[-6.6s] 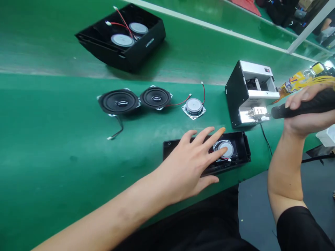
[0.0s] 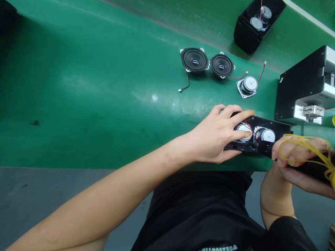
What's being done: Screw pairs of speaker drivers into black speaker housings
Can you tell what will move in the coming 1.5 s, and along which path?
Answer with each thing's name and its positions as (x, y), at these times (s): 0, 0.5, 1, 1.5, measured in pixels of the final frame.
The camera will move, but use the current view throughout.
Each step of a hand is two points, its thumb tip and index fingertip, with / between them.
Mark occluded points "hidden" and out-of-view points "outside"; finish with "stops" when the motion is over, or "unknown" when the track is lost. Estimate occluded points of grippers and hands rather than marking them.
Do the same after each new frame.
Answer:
black electric screwdriver with yellow cord: (301, 160) (311, 170) hidden hidden
left hand: (238, 149)/(246, 137) (238, 151)/(247, 137) (235, 145)/(246, 134) (234, 141)/(245, 134)
right hand: (288, 173)/(288, 162) (293, 170)/(277, 160) unknown

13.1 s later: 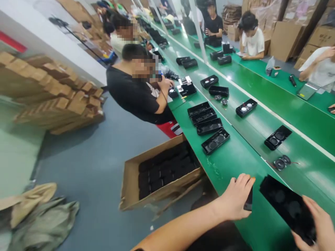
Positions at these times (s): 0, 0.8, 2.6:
black speaker housing: (248, 197) (211, 180) (224, 153)
black speaker housing: (288, 208) (229, 190) (248, 176)
left hand: (250, 217)/(255, 179) (222, 200)/(227, 174) (219, 161)/(215, 157)
right hand: (285, 221)/(288, 198) (232, 196)/(228, 175) (239, 187)/(245, 191)

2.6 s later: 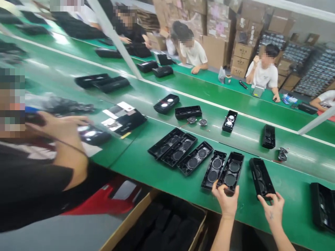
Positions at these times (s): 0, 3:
black speaker housing: (323, 207) (276, 183)
pair of silver speaker drivers: (283, 154) outside
left hand: (232, 185)/(224, 183) (268, 211)/(264, 204)
right hand: (262, 194)/(267, 195) outside/(324, 222)

